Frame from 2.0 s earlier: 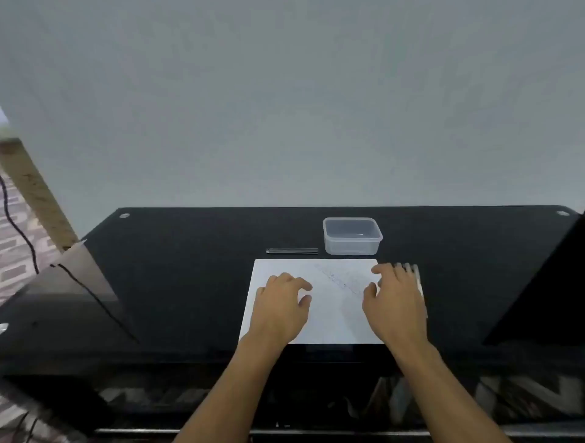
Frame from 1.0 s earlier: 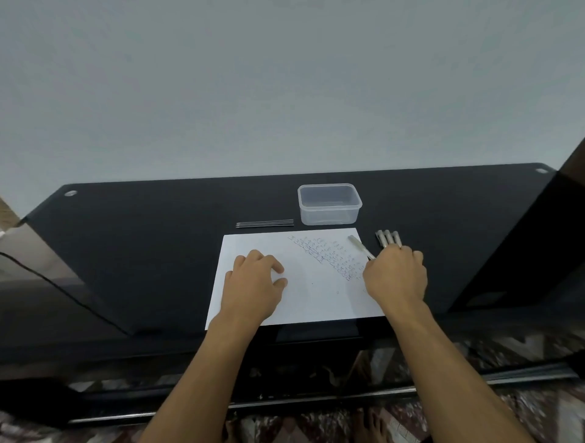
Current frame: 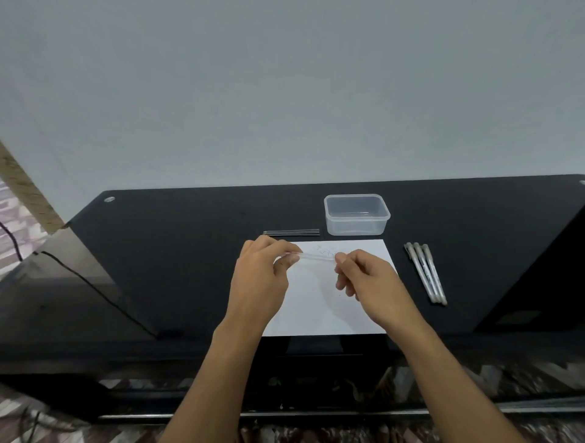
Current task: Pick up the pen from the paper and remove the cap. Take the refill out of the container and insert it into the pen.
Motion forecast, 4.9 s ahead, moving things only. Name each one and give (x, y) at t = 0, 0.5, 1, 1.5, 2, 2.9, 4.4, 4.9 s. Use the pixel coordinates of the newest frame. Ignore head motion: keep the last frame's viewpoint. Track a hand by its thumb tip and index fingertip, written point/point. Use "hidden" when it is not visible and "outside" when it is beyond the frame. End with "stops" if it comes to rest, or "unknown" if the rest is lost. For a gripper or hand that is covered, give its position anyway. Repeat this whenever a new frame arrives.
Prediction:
clear pen with grey ends: (314, 258) (316, 251) (315, 259) (313, 259) (298, 256) (289, 258) (296, 251) (294, 248)
left hand: (292, 254)/(301, 250) (287, 250)/(299, 262) (292, 251)/(302, 258) (290, 253)/(300, 258) (276, 255)/(286, 262) (279, 261)/(279, 269) (302, 263)/(291, 258) (291, 256)/(289, 255)
right hand: (341, 253)/(338, 277) (342, 252)/(341, 262) (348, 264)/(337, 264) (340, 270)/(337, 254) (365, 248)/(357, 254) (350, 253)/(343, 253) (320, 273)/(302, 256) (320, 266)/(307, 246)

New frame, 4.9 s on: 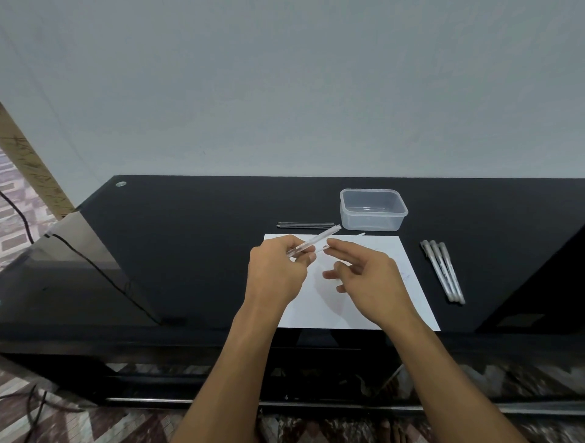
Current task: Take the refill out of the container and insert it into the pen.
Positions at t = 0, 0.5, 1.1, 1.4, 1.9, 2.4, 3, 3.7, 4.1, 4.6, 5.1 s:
clear pen with grey ends: (314, 240) (299, 228) (295, 230) (285, 228) (275, 223) (271, 222) (304, 238) (309, 247) (316, 246) (310, 246) (316, 251)
empty whitish pen refill: (351, 238) (370, 197) (373, 216) stops
dark ink pen refill: (305, 224) (305, 224) (305, 224) (305, 224) (294, 224) (296, 206) (325, 214) (369, 225) (339, 234) hidden hidden
small grey pen end plug: hidden (337, 276) (337, 276) (337, 276) (337, 276) (337, 276) (337, 276) (337, 276) (337, 276) (337, 274) (342, 240)
left hand: (310, 248)/(308, 248) (297, 240)/(297, 237) (291, 238)/(293, 237) (283, 234)/(285, 240) (272, 229)/(275, 233) (268, 225)/(273, 234) (298, 239)/(301, 243) (304, 247)/(306, 248) (312, 248)/(316, 247) (307, 248)/(310, 247) (309, 253)/(313, 251)
right hand: (339, 260)/(326, 239) (377, 215)/(367, 194) (382, 207)/(374, 194) (326, 209)/(320, 210) (309, 222)/(311, 223) (314, 206)/(309, 208) (359, 239)/(355, 235) (381, 221)/(367, 225) (342, 240)/(338, 232) (339, 267)/(336, 269) (349, 241)/(343, 234)

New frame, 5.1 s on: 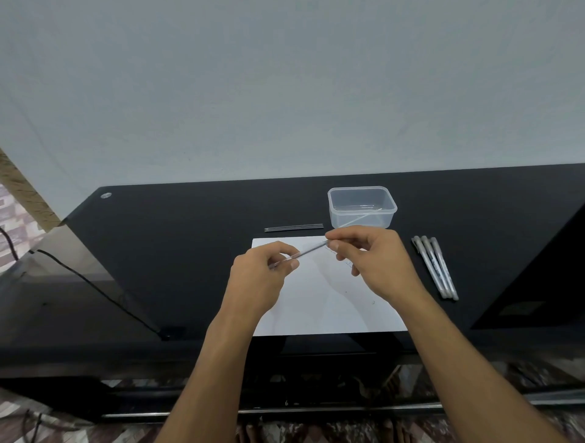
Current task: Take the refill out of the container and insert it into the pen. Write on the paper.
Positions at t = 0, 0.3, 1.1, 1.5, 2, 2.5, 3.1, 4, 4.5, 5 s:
clear pen with grey ends: (303, 254) (304, 255) (308, 255) (309, 255) (311, 251) (326, 242) (335, 235) (381, 229) (380, 237) (377, 237)
left hand: (295, 257)/(299, 254) (294, 259)/(299, 257) (291, 259)/(300, 256) (292, 261)/(299, 257) (290, 261)/(300, 257) (311, 250)/(317, 254) (316, 251)/(312, 246) (309, 287)/(311, 270) stops
right hand: (336, 242)/(329, 236) (333, 239)/(328, 246) (329, 240)/(333, 264) (329, 236)/(340, 271) (329, 233)/(339, 265) (322, 234)/(328, 265) (361, 225)/(347, 239) (358, 235)/(371, 236) (360, 250)/(371, 255) (359, 249)/(366, 253)

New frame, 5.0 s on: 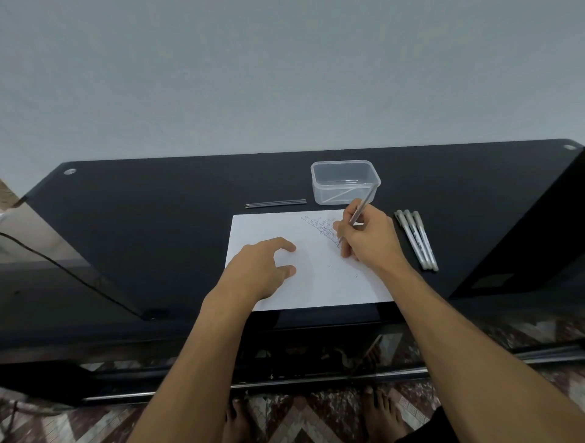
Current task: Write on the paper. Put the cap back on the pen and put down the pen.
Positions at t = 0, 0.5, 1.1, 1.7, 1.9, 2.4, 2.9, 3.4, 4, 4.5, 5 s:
clear pen with grey ends: (360, 210) (361, 210) (363, 207) (352, 203) (331, 206) (319, 215) (323, 221) (293, 208) (217, 235) (211, 242) (209, 241)
grey pen cap: hidden hidden hidden hidden (277, 231) (286, 231) (289, 236) (267, 200) (209, 212) (209, 228) (209, 228)
left hand: (292, 262)/(294, 244) (292, 262)/(294, 245) (293, 263)/(293, 245) (266, 231)/(280, 216) (268, 243)/(276, 211) (286, 241)/(292, 213) (294, 241)/(288, 212) (267, 216)/(266, 214) (219, 236)/(224, 238) (210, 245)/(210, 242) (208, 247)/(207, 239)
right hand: (342, 223)/(349, 227) (347, 223)/(353, 226) (347, 219)/(352, 221) (327, 207)/(327, 212) (316, 210)/(312, 208) (302, 223)/(302, 223) (300, 230)/(303, 229) (315, 219)/(317, 215) (290, 265)/(288, 247) (290, 271)/(289, 254) (294, 263)/(293, 247)

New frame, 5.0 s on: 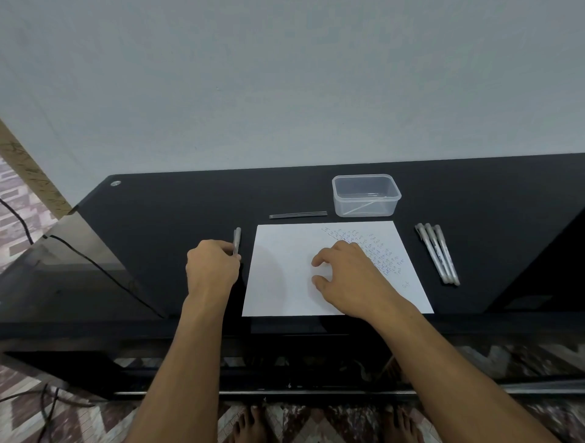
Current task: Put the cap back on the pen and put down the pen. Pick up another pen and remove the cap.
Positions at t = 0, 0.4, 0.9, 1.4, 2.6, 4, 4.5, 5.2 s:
clear pen with grey ends: (236, 248) (243, 247) (244, 233) stops
clear pen with grey ends: (432, 254) (432, 254) (422, 230) (371, 227) (327, 238) (316, 239) stops
left hand: (235, 253)/(234, 246) (241, 247)/(240, 241) (305, 268)/(310, 258) (309, 263)/(308, 235) (301, 236)/(307, 239) (278, 243)/(284, 258) (277, 237)/(289, 252) (274, 236)/(287, 250)
right hand: (314, 272)/(313, 256) (322, 266)/(320, 253) (418, 258)/(432, 237) (381, 238)/(380, 228) (358, 224)/(371, 248) (348, 227)/(351, 244) (348, 215)/(346, 246) (337, 241)/(341, 223)

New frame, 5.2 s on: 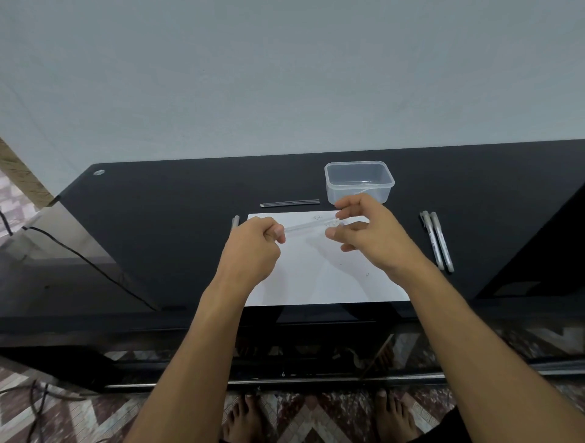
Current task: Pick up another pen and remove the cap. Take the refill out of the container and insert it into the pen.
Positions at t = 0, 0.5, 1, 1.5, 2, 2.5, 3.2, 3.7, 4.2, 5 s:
clear pen with grey ends: (306, 226) (296, 221) (287, 216) (284, 214) (292, 220) (264, 198) (288, 204) (290, 203) (280, 203) (256, 196)
empty whitish pen refill: hidden hidden hidden hidden (319, 209) (353, 196) (315, 194) (332, 196) (357, 171) (355, 187)
small grey pen end plug: hidden (341, 227) (332, 232) (324, 236) (316, 241) stops
left hand: (265, 224)/(278, 239) (265, 222)/(275, 239) (258, 220)/(267, 236) (254, 218)/(264, 234) (261, 221)/(272, 235) (247, 209)/(252, 230) (282, 212)/(278, 232) (283, 210)/(282, 225) (268, 210)/(272, 220) (247, 206)/(251, 210)
right hand: (329, 228)/(334, 210) (345, 226)/(339, 230) (329, 222)/(325, 229) (316, 239)/(313, 234) (322, 212)/(320, 211) (390, 189)/(386, 185) (338, 204)/(339, 167) (330, 221)/(314, 196) (368, 186)/(355, 168) (291, 198)/(290, 202)

